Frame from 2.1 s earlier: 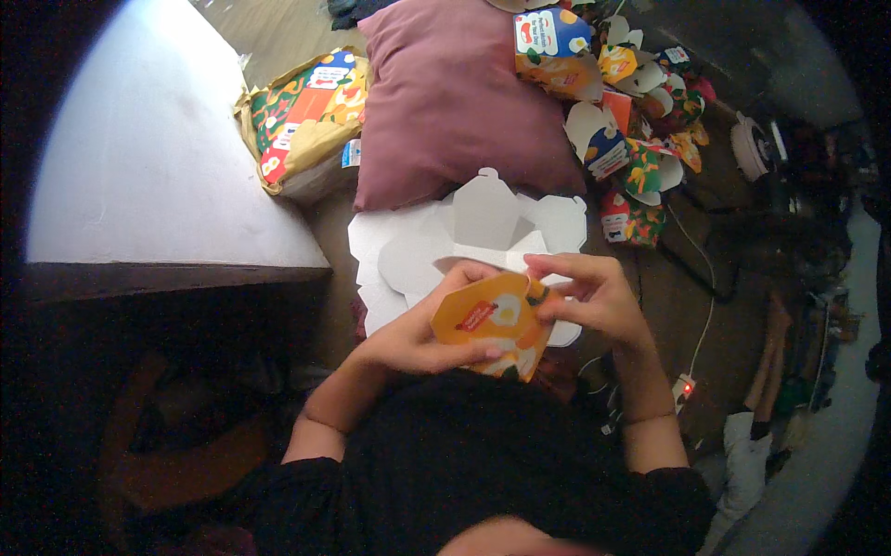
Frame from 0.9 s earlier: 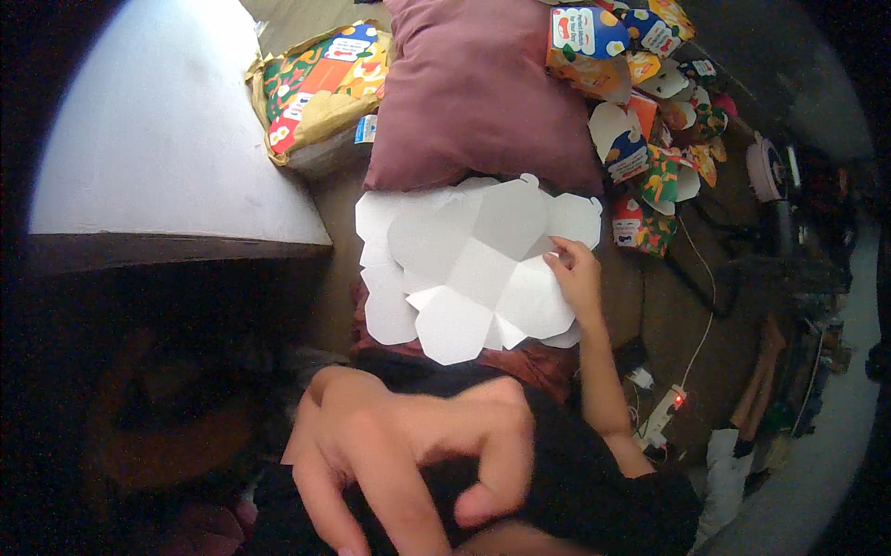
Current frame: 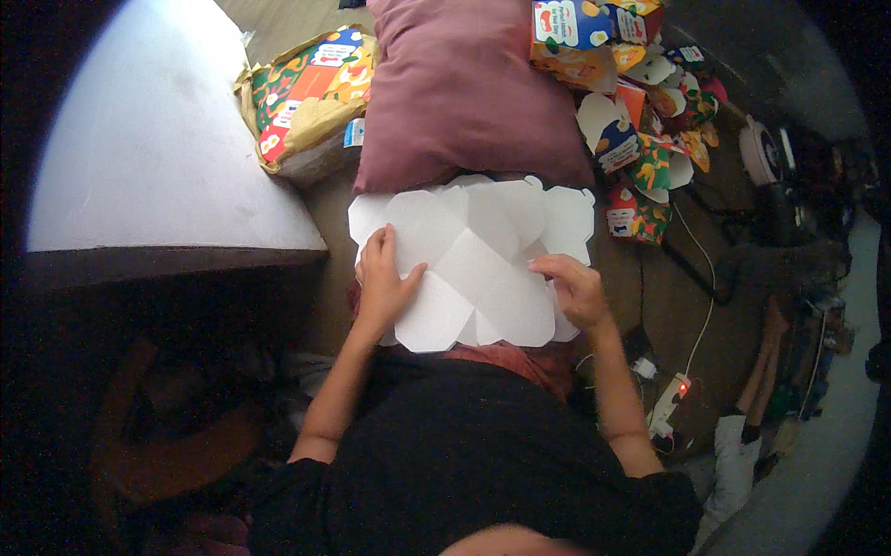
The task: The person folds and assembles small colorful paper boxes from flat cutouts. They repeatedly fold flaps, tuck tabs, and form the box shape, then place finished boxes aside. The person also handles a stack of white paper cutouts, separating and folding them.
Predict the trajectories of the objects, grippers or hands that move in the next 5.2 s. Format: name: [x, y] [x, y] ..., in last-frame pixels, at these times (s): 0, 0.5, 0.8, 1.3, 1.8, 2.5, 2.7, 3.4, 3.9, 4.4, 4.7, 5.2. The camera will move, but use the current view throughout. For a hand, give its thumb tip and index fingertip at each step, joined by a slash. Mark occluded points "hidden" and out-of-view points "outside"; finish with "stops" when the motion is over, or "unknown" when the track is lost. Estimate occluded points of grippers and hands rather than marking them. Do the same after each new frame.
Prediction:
colorful paper takeout box: [471, 270] [478, 313] [440, 248] [452, 265] [503, 342] [504, 338] [492, 316] [437, 294] [453, 260] [469, 274] [477, 302] [497, 309]
left hand: [420, 268]/[387, 224] [421, 267]/[473, 265] [450, 302]/[464, 252] [456, 264]/[461, 241] [508, 375]/[532, 297] [500, 339]/[514, 291] [500, 341]/[503, 289] [360, 264]/[475, 242] [466, 319]/[469, 267] [477, 305]/[482, 264] [488, 311]/[478, 254] [429, 329]/[495, 278]
right hand: [544, 282]/[533, 264] [562, 313]/[562, 288] [527, 309]/[538, 279] [521, 314]/[548, 291] [532, 311]/[527, 278] [560, 320]/[546, 290] [552, 295]/[543, 255] [516, 366]/[512, 333] [505, 326]/[532, 299] [522, 311]/[548, 258] [512, 334]/[538, 217] [545, 266]/[535, 243]

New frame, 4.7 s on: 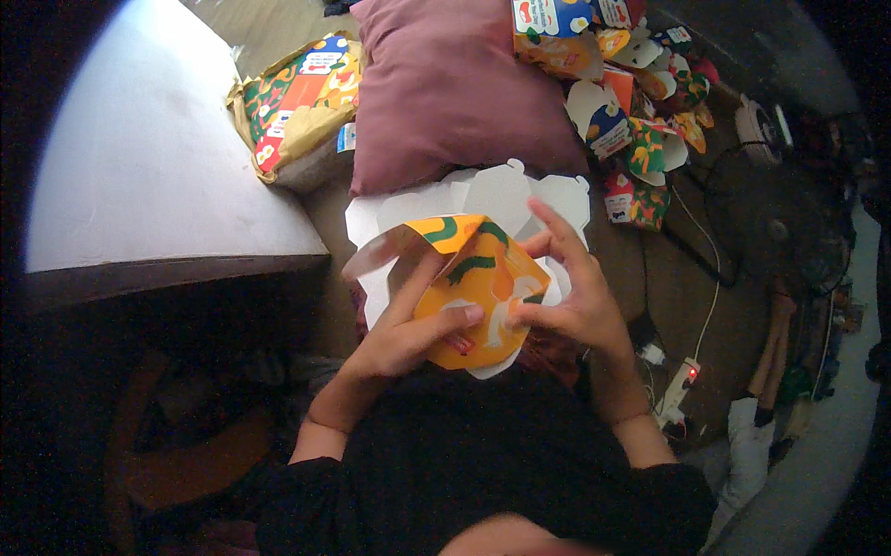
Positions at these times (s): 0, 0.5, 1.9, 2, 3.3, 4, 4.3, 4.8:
colorful paper takeout box: [466, 292] [486, 297] outside outside hidden hidden hidden hidden
colorful paper takeout box: [487, 206] [487, 206] [470, 257] [469, 256] [486, 321] [463, 241] [469, 281] [479, 311]
left hand: [479, 300]/[470, 246] [420, 321]/[486, 268] [425, 229]/[382, 191] [427, 236]/[382, 194] [422, 272]/[495, 250] [464, 278]/[467, 218] [459, 309]/[477, 258] [485, 322]/[496, 290]
right hand: [507, 323]/[527, 205] [536, 253]/[523, 231] [686, 54]/[676, 29] [667, 66]/[662, 39] [568, 273]/[591, 221] [516, 288]/[538, 260] [515, 317]/[543, 208] [545, 272]/[535, 246]

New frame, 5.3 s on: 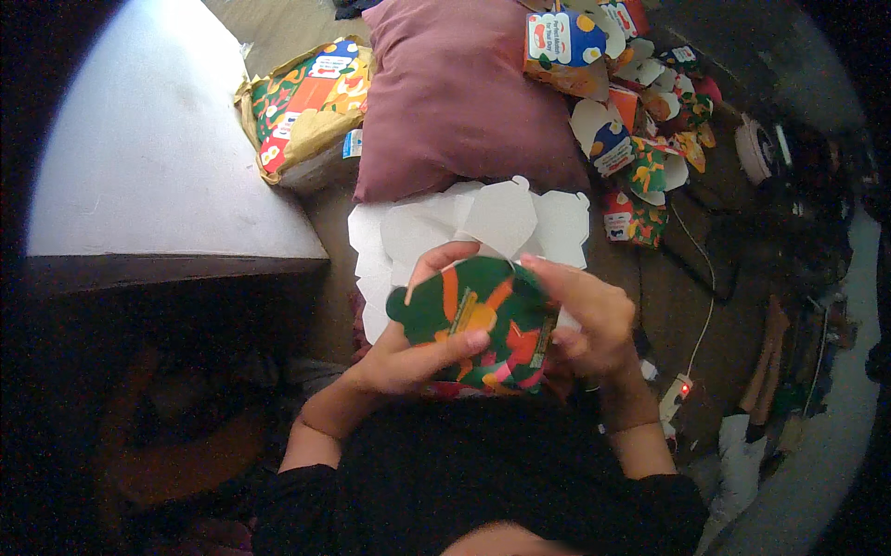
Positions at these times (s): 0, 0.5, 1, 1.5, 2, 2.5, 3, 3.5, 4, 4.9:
colorful paper takeout box: [476, 322] [465, 269] [451, 274] [461, 275] [478, 312] [488, 319] [483, 326] [530, 303] hidden hidden
colorful paper takeout box: [471, 234] [471, 234] [471, 234] [471, 234] [471, 234] [471, 234] [471, 234] [471, 234] [469, 272] [462, 262]
left hand: [486, 338]/[485, 263] [381, 266]/[471, 238] [447, 330]/[466, 271] [453, 314]/[463, 293] [470, 336]/[484, 284] [488, 333]/[493, 299] [490, 343]/[496, 300] [473, 318]/[460, 262] [426, 260]/[391, 216] [401, 198]/[385, 181]
right hand: [540, 314]/[527, 281] [525, 330]/[515, 311] [505, 329]/[521, 300] [510, 320]/[524, 289] [504, 341]/[510, 241] [540, 296]/[520, 269] [529, 328]/[517, 283] [558, 313]/[526, 218] [542, 213]/[564, 184] [560, 281]/[538, 266]

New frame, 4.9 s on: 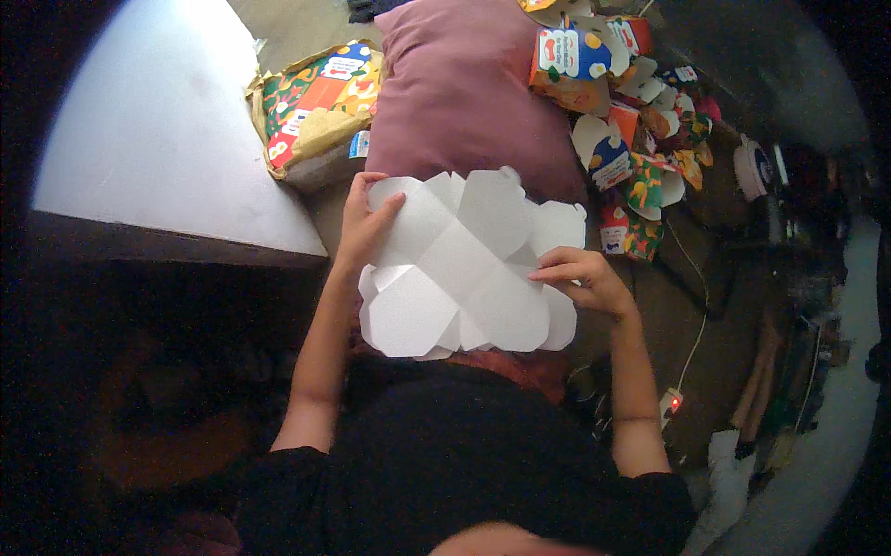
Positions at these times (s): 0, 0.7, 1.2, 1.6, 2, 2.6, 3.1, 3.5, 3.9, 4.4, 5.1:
colorful paper takeout box: [459, 261] [467, 263] [474, 230] [473, 286] [501, 330] [495, 321] [507, 273] [472, 252] [469, 260] [487, 257] [494, 335]
left hand: [402, 198]/[388, 181] [399, 207]/[512, 209] [466, 258]/[479, 233] [468, 292]/[489, 252] [455, 325]/[506, 261] [495, 328]/[509, 298] [484, 336]/[531, 247] [486, 337]/[518, 268] [469, 309]/[492, 275] [468, 307]/[480, 287] [475, 346]/[499, 297]
right hand: [553, 287]/[532, 270] [531, 301]/[536, 272] [528, 271]/[545, 268] [513, 309]/[548, 226] [534, 272]/[523, 249] [547, 307]/[543, 286] [564, 303]/[569, 278] [517, 344]/[521, 311] [510, 315]/[526, 296] [525, 313]/[539, 276] [522, 303]/[516, 260]

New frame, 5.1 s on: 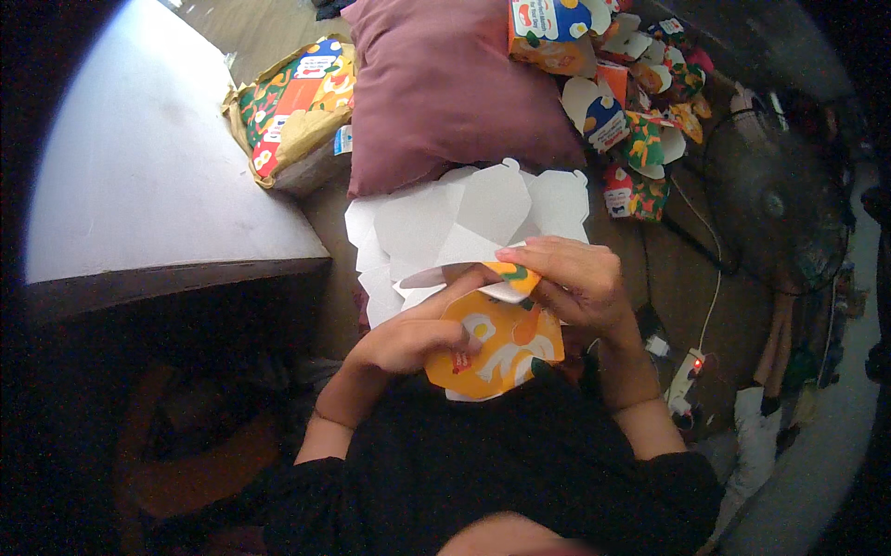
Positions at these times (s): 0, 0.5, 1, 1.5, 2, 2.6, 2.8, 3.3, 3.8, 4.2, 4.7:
colorful paper takeout box: [494, 331] [488, 319] [496, 317] [613, 199] [693, 201] stops
colorful paper takeout box: [459, 239] [459, 239] [459, 239] [459, 239] [469, 260] [476, 257] [471, 254] [445, 248] [453, 237] [484, 280] [501, 322]
left hand: [478, 341]/[500, 282] [490, 309]/[495, 276] [499, 330]/[504, 272] [454, 238]/[431, 180] [451, 237]/[424, 189] [454, 234]/[426, 187] [459, 231]/[428, 188] [416, 254]/[474, 235] [462, 278]/[474, 233] [489, 318]/[495, 270] [451, 290]/[504, 259]
right hand: [524, 287]/[512, 243] [545, 303]/[524, 277] [548, 310]/[529, 265] [655, 221]/[658, 123] [554, 233]/[556, 216] [554, 254]/[543, 238] [545, 258]/[531, 249] [524, 304]/[531, 274] [507, 289]/[527, 260] [526, 290]/[528, 234] [547, 278]/[539, 254]

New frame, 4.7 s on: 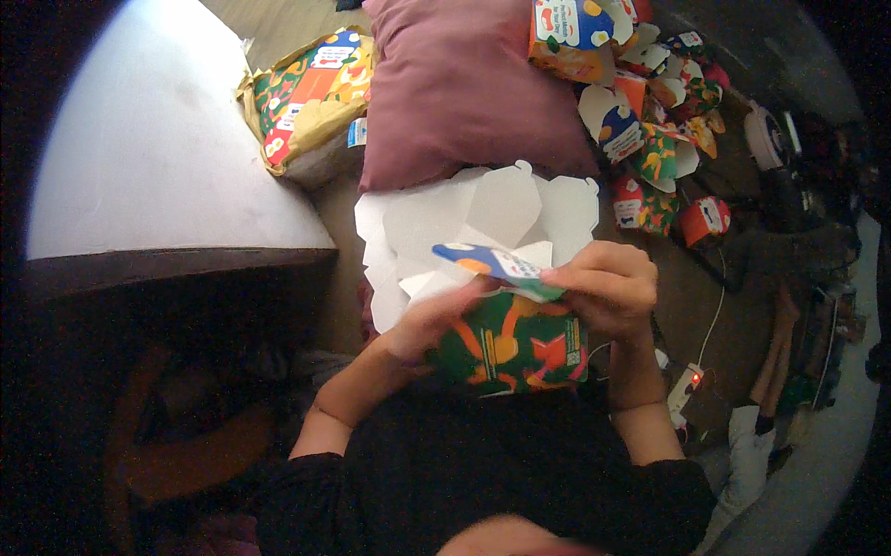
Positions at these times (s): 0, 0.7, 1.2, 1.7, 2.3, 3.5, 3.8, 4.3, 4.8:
colorful paper takeout box: [508, 327] [503, 314] [513, 292] [458, 275] [478, 252] [499, 277] [490, 290] [510, 288] [514, 315]
left hand: [458, 291]/[512, 264] [504, 306]/[518, 269] [384, 244]/[537, 223] [350, 238]/[493, 208] [488, 291]/[492, 277] [493, 297]/[501, 255] [499, 299]/[491, 239] [458, 290]/[512, 257] [508, 313]/[513, 276]
right hand: [555, 285]/[549, 261] [562, 296]/[549, 263] [583, 310]/[579, 282] [528, 365]/[516, 337] [532, 282]/[556, 282] [542, 293]/[557, 215] [524, 314]/[532, 220] [549, 252]/[540, 228] [562, 294]/[547, 274]

